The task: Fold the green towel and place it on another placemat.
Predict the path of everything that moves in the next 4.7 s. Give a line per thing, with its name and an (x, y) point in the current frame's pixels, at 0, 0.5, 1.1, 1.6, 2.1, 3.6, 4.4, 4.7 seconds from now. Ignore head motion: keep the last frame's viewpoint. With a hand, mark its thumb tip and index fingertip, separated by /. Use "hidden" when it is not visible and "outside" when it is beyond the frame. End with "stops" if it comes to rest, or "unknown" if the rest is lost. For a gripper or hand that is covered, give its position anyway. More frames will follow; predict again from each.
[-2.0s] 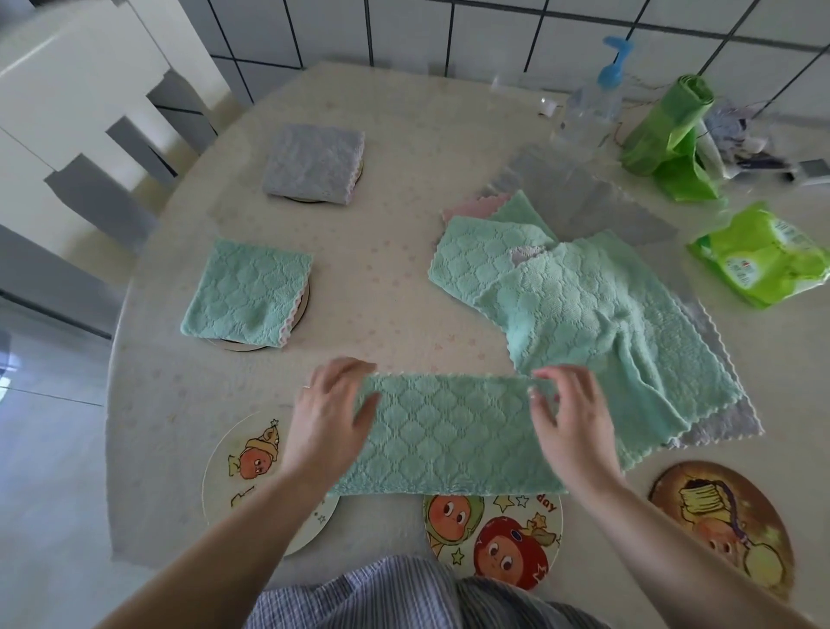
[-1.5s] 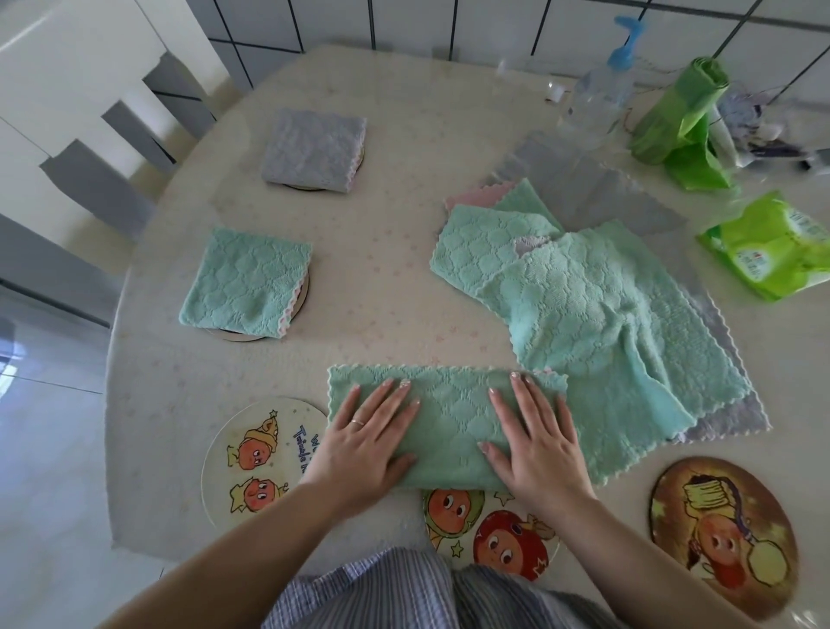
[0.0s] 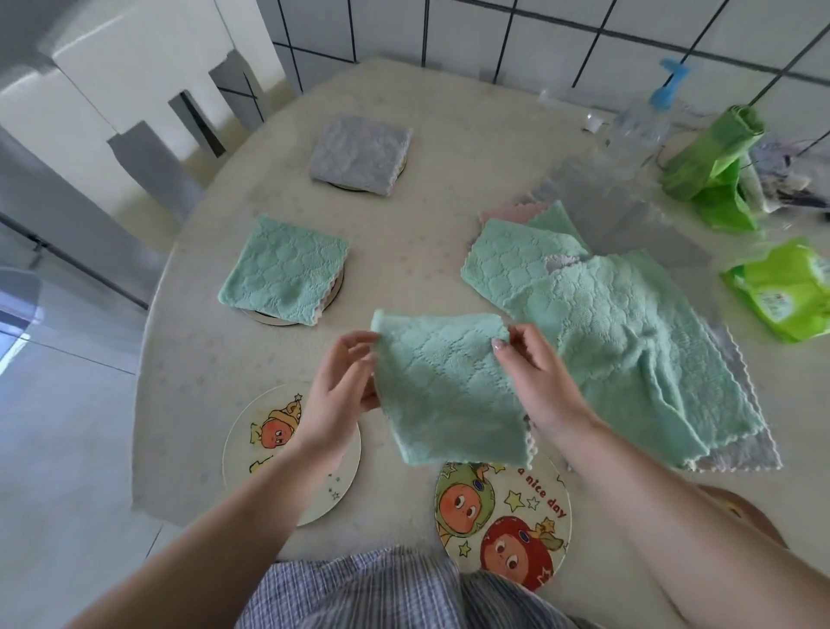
green towel with pink backing: (447, 386) (443, 408) (444, 413) (440, 359) (444, 358) (438, 379) (303, 444) (296, 444)
left hand: (377, 354)/(386, 339) (402, 429)/(407, 388) (380, 444)/(402, 423) (404, 350)/(405, 352) (403, 338)/(396, 359) (403, 350)/(404, 356) (270, 402)/(276, 406) (264, 406)/(270, 394)
right hand: (492, 338)/(490, 349) (482, 434)/(504, 394) (510, 444)/(489, 424) (495, 359)/(488, 357) (488, 343)/(486, 350) (469, 367)/(474, 368) (334, 464)/(339, 455) (322, 470)/(322, 455)

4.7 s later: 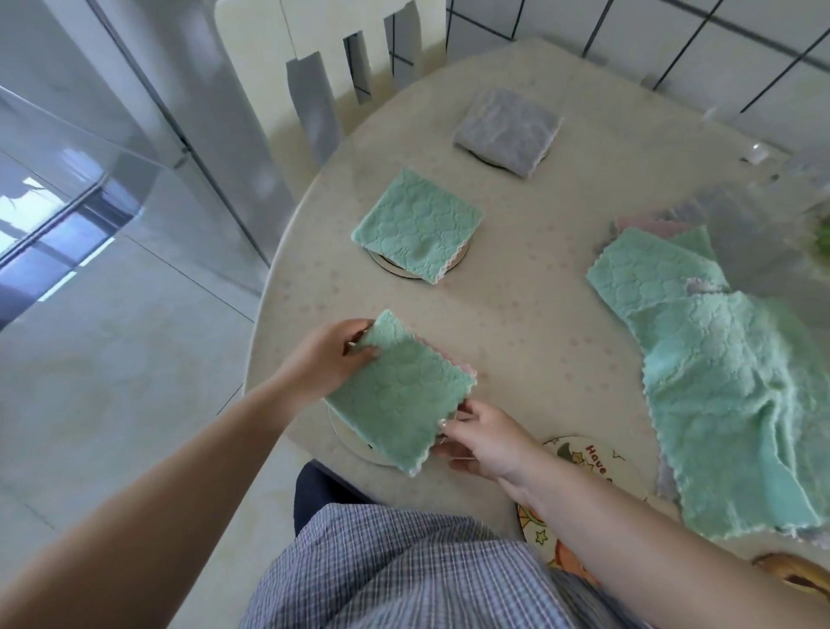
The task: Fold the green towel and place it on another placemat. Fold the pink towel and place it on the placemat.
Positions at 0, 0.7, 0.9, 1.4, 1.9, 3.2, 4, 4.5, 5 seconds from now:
pink towel with green backing: (737, 402) (737, 402) (737, 402) (737, 402) (737, 402) (799, 416) outside outside (729, 539)
left hand: (379, 346)/(383, 337) (405, 390)/(398, 340) (407, 390)/(395, 335) (623, 444)/(627, 412) (681, 490)/(669, 463) outside outside outside outside/(677, 628)
right hand: (430, 421)/(429, 407) (435, 495)/(417, 419) (440, 482)/(421, 417) (642, 484)/(631, 451) (716, 562)/(701, 520) outside outside outside outside

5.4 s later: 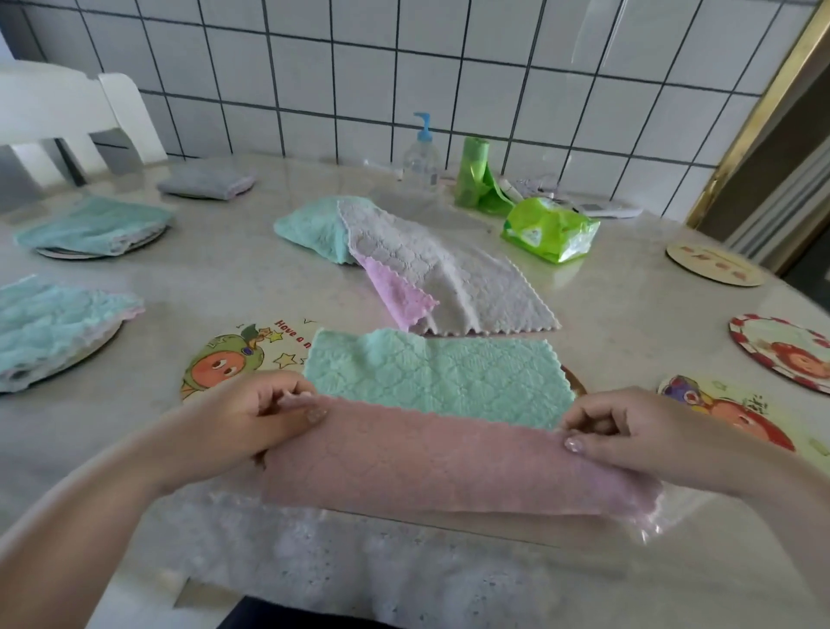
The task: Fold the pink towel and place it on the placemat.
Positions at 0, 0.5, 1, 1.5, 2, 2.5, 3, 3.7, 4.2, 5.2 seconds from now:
pink towel with green backing: (444, 428) (440, 403) (434, 398) (432, 392) (442, 392) (441, 394) (418, 370) (345, 409) (338, 407) (319, 328)
left hand: (331, 407)/(312, 432) (330, 343)/(324, 345) (342, 333)/(332, 329) (421, 392)/(410, 362) (389, 413)/(393, 385) (415, 433)/(425, 441) (318, 379)/(331, 377) (262, 356)/(266, 293) (256, 452)/(296, 436) (260, 313)/(233, 273)
right hand: (558, 445)/(554, 455) (518, 348)/(524, 347) (512, 337)/(514, 333) (446, 389)/(440, 342) (482, 366)/(478, 338) (429, 351)/(431, 348) (404, 298)/(399, 284) (352, 352)/(346, 299) (417, 407)/(380, 416) (347, 292)/(365, 313)

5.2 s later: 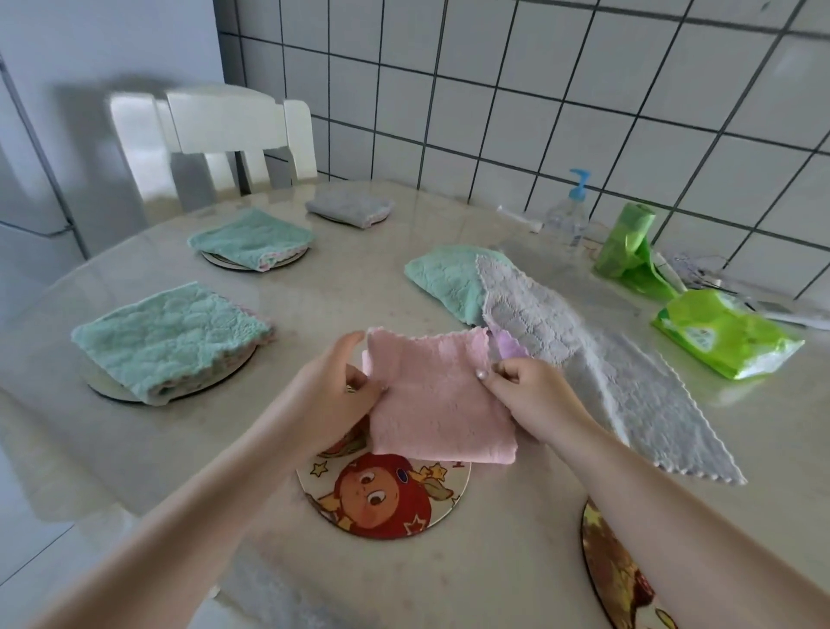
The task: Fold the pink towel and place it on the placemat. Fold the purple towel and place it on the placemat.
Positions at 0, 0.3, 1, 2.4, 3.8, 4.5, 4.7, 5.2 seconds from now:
pink towel with green backing: (437, 397) (433, 396) (430, 402) (386, 463) (437, 471) stops
purple towel with gray backing: (597, 363) (597, 363) (597, 363) (597, 363) (583, 334) (658, 329) (700, 265) (717, 469)
left hand: (389, 378)/(369, 323) (384, 365)/(354, 297) (416, 401)/(402, 346) (360, 415)/(382, 372) (544, 305)/(528, 312) (592, 105)/(600, 106) (623, 59)/(653, 48) (553, 367)/(569, 383)
right hand: (479, 368)/(496, 398) (478, 366)/(481, 373) (444, 384)/(457, 342) (420, 480)/(415, 420) (702, 401)/(693, 358) outside outside outside

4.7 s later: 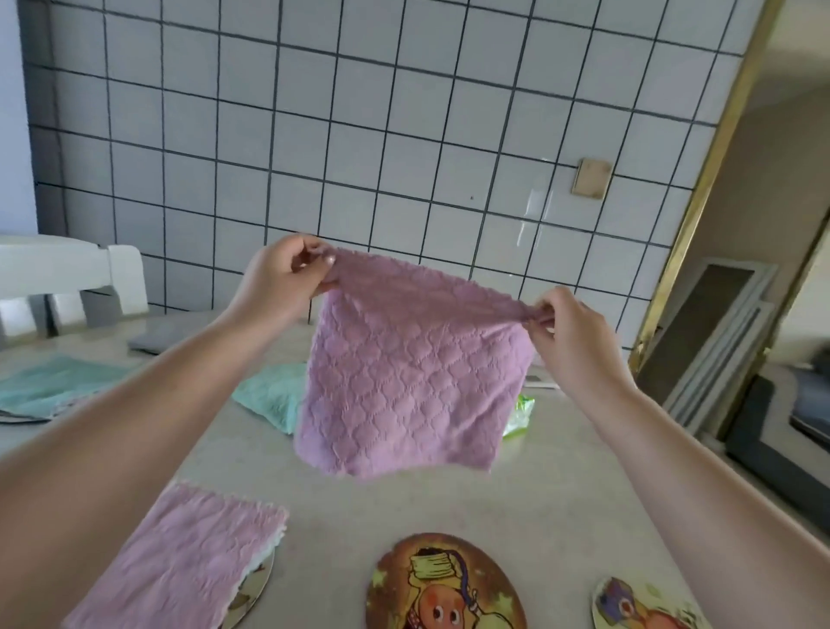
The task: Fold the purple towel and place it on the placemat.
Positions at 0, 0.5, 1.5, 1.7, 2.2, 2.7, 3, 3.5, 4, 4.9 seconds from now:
purple towel with gray backing: (412, 366) (437, 507) (431, 577) (429, 577) (427, 571) (430, 572) (436, 571) (432, 572) (448, 550) (449, 598)
left hand: (328, 256)/(337, 254) (317, 456)/(323, 465) (333, 504)/(330, 481) (330, 503)/(329, 479) (343, 489)/(334, 454) (411, 586)/(400, 514) (405, 605)/(393, 583) outside (410, 580)/(416, 577) (403, 563)/(417, 518)
right hand: (526, 318)/(535, 311) (554, 485)/(556, 501) (512, 524)/(517, 530) (510, 523)/(515, 529) (509, 500)/(503, 495) (455, 584)/(462, 522) (476, 562)/(481, 520) (425, 524)/(426, 513) (453, 480)/(456, 466) (492, 563)/(475, 522)

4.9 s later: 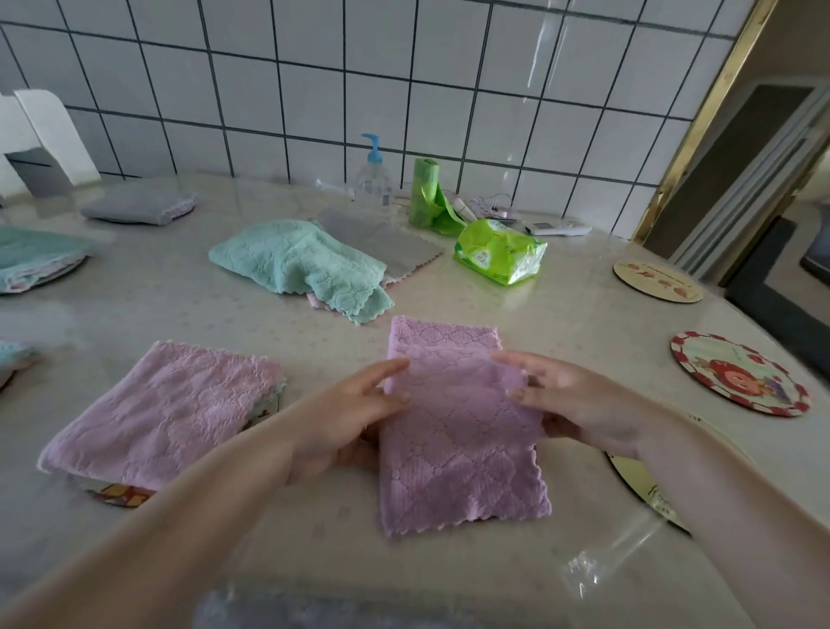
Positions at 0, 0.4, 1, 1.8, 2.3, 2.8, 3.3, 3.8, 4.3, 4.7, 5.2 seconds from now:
purple towel with gray backing: (456, 425) (456, 446) (459, 410) (451, 360) (447, 361) (443, 361) (449, 362) (460, 361) (463, 437) (463, 438) (467, 455)
left hand: (408, 398)/(420, 359) (364, 443)/(415, 417) (400, 436)/(432, 418) (407, 347)/(379, 274) (403, 360)/(407, 337) (435, 354)/(431, 323) (393, 362)/(394, 328) (406, 351)/(419, 315) (399, 430)/(417, 386) (456, 436)/(452, 381) (366, 366)/(364, 319)
right hand: (501, 393)/(481, 358) (525, 464)/(496, 445) (531, 447)/(504, 433) (493, 340)/(501, 357) (487, 356)/(471, 343) (442, 349)/(446, 325) (497, 360)/(498, 335) (504, 358)/(494, 334) (514, 442)/(503, 412) (475, 461)/(477, 383) (390, 362)/(395, 324)

